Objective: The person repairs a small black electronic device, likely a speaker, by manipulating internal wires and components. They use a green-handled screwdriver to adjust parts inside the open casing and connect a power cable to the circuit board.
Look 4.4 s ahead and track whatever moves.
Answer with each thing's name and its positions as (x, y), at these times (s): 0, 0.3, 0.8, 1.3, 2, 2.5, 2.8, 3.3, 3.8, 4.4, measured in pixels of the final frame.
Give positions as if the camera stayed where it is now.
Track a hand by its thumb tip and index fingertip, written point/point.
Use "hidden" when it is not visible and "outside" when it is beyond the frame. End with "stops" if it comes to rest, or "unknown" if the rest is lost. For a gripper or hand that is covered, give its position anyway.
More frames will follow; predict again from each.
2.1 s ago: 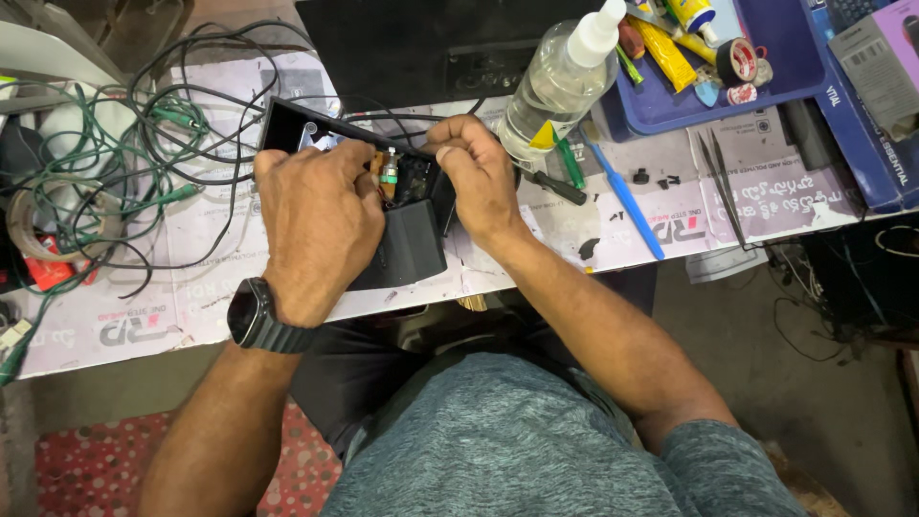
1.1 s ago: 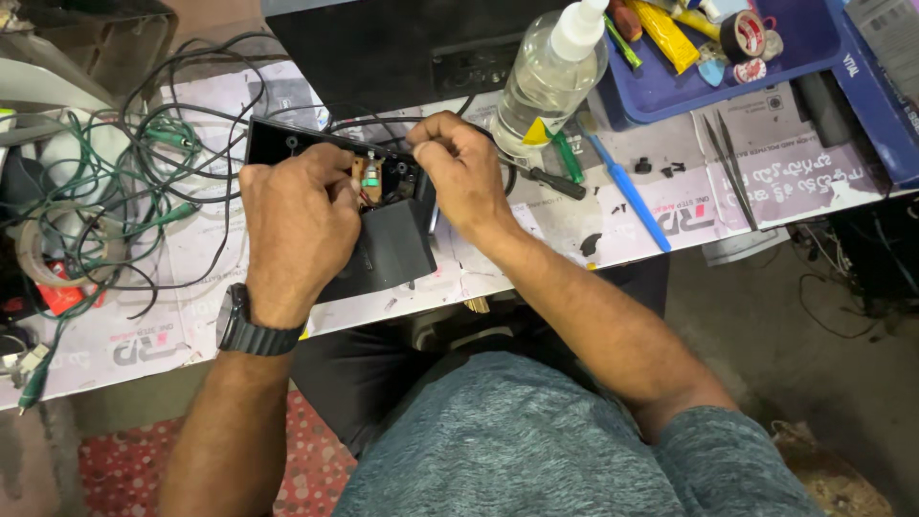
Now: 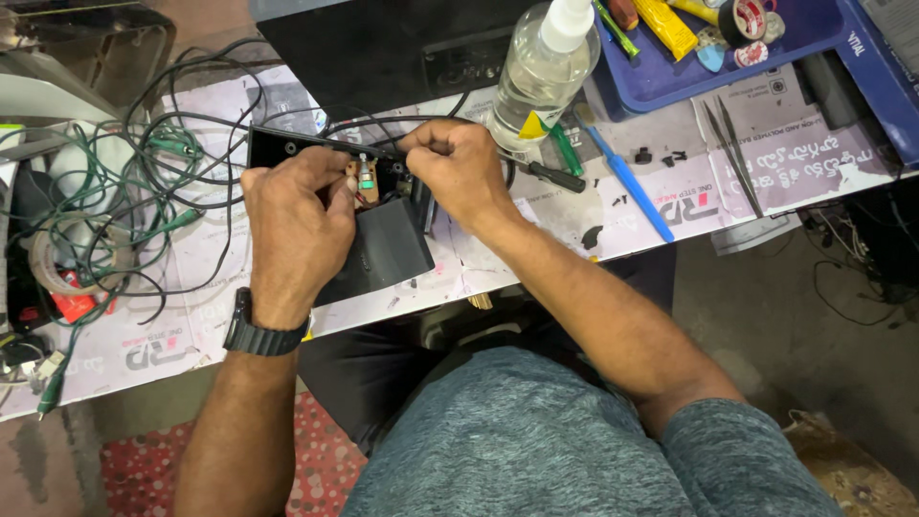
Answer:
right hand: (413, 155)/(404, 148) (407, 162)/(402, 152) (406, 159)/(403, 150) (407, 157)/(404, 149) (404, 162)/(404, 155) (393, 163)/(401, 160) stops

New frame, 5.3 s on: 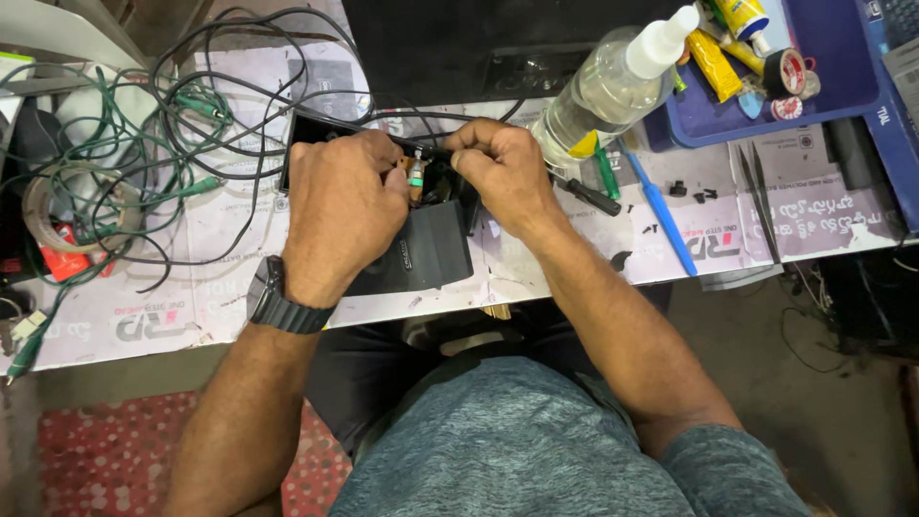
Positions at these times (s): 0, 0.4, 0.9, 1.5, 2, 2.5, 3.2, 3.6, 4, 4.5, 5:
left hand: (403, 169)/(398, 160) (413, 169)/(402, 170) (425, 169)/(411, 164) (418, 163)/(406, 163) (413, 171)/(402, 165) (409, 172)/(400, 168) (411, 177)/(404, 167) (410, 178)/(401, 169) (418, 179)/(403, 167) (435, 183)/(404, 180) (440, 178)/(407, 176)

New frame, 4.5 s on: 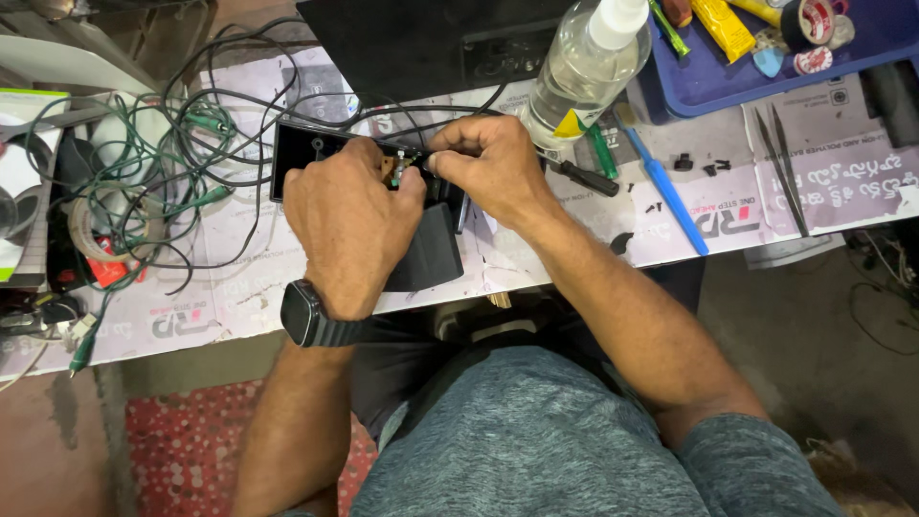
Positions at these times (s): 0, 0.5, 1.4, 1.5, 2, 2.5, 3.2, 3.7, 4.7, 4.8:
left hand: (414, 175)/(383, 175) (418, 171)/(385, 171) (417, 173)/(388, 175) (417, 173)/(388, 176) (422, 171)/(392, 173) (422, 172)/(394, 171) (431, 178)/(390, 176) (425, 175)/(392, 173) (376, 180)/(358, 153) (362, 180)/(346, 145)

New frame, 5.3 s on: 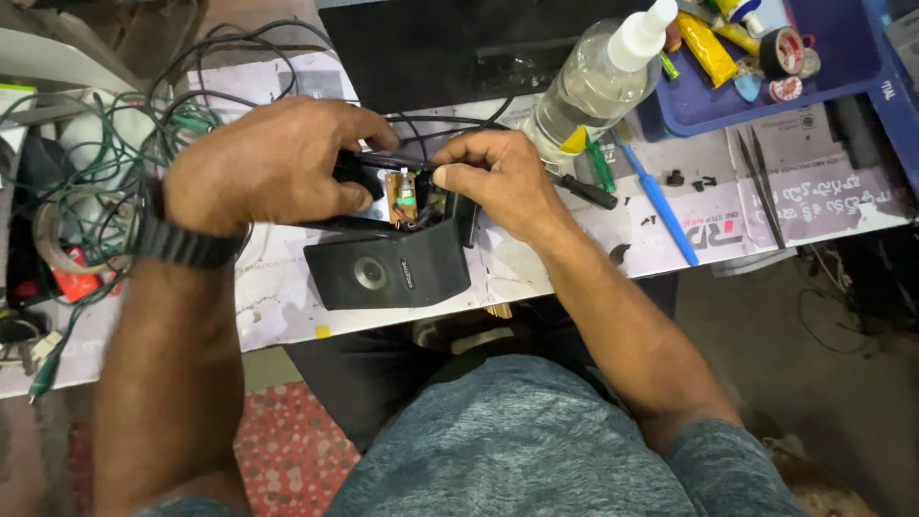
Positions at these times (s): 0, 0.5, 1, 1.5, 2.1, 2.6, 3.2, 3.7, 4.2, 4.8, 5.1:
small brown circuit board with green potentiometer: (402, 198) (402, 198) (402, 198) (402, 198) (402, 198) (411, 194) (417, 194) stops
left hand: (360, 200)/(383, 140) (375, 200)/(415, 170) (380, 192)/(412, 159) (380, 192)/(415, 159) (385, 200)/(411, 165) (393, 188)/(402, 164) (397, 183)/(402, 169) (399, 178)/(404, 164) (394, 173)/(393, 172) (397, 175)/(402, 170) (398, 177)/(402, 169)
right hand: (441, 178)/(435, 166) (436, 182)/(433, 166) (442, 178)/(449, 143) (463, 190)/(465, 162) (457, 174)/(459, 152) (420, 206)/(432, 196) (416, 197)/(436, 195) (418, 196)/(436, 192) (432, 186)/(441, 182) (427, 187)/(443, 180) (422, 188)/(437, 184)

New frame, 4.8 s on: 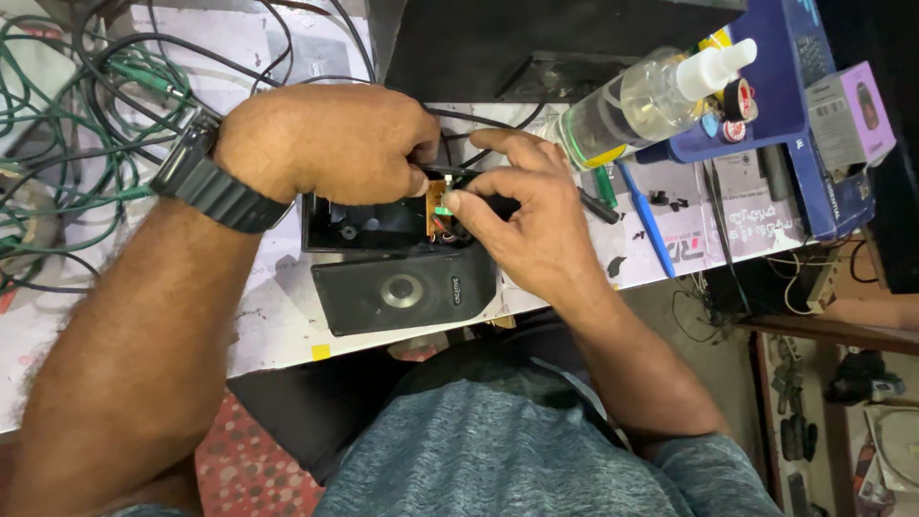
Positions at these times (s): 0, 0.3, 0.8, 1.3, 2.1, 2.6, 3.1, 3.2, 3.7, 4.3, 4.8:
small black speaker with open casing: (404, 247) (406, 250) (408, 249) (411, 247) (412, 243) (411, 242) (404, 243) (404, 242) (415, 228) (436, 216) (436, 218)
left hand: (414, 185)/(409, 175) (413, 186)/(409, 174) (414, 179)/(412, 173) (436, 174)/(415, 166) (437, 172)/(420, 161) (428, 176)/(410, 173) (438, 176)/(421, 171) (440, 176)/(420, 170) (451, 169)/(413, 170) (443, 171)/(418, 171) (444, 166)/(419, 171)
right hand: (454, 204)/(468, 196) (450, 205)/(463, 201) (444, 210)/(461, 202) (449, 202)/(459, 200) (452, 203)/(460, 201) (445, 202)/(458, 196) (442, 203)/(456, 196) (447, 207)/(462, 200) (492, 203)/(493, 134) (511, 180)/(505, 148) (509, 180)/(504, 153)

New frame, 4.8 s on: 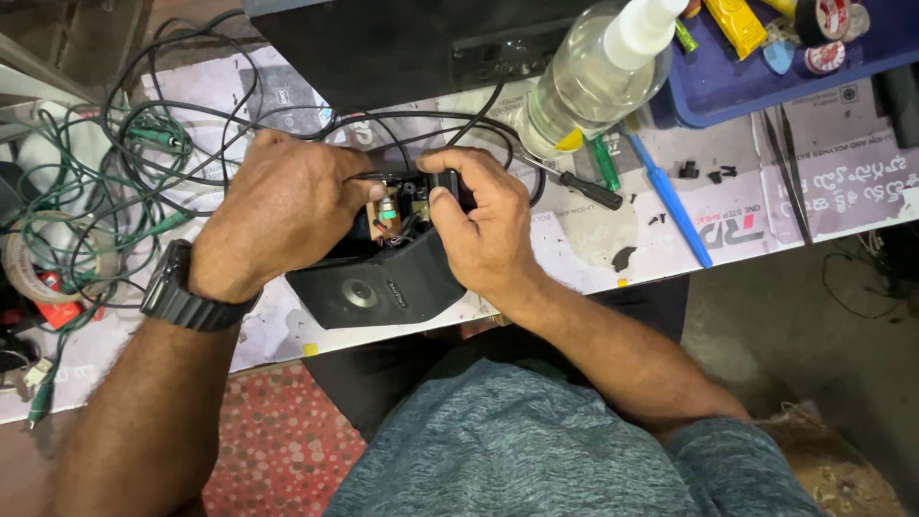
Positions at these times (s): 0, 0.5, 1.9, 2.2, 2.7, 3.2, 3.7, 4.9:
small black speaker with open casing: (368, 237) (370, 235) (353, 248) (359, 246) (348, 248) (348, 251) (344, 256) (345, 270)
left hand: (375, 184)/(359, 189) (378, 186)/(365, 187) (367, 231)/(351, 183) (289, 189)/(211, 120) (276, 245)/(283, 161) (282, 253)/(282, 170) (292, 246)/(295, 185) (297, 261)/(286, 192)
right hand: (441, 190)/(430, 163) (444, 191)/(433, 163) (439, 194)/(424, 164) (441, 192)/(427, 165) (446, 194)/(435, 166) (443, 200)/(440, 172) (433, 225)/(446, 176) (394, 248)/(402, 228)

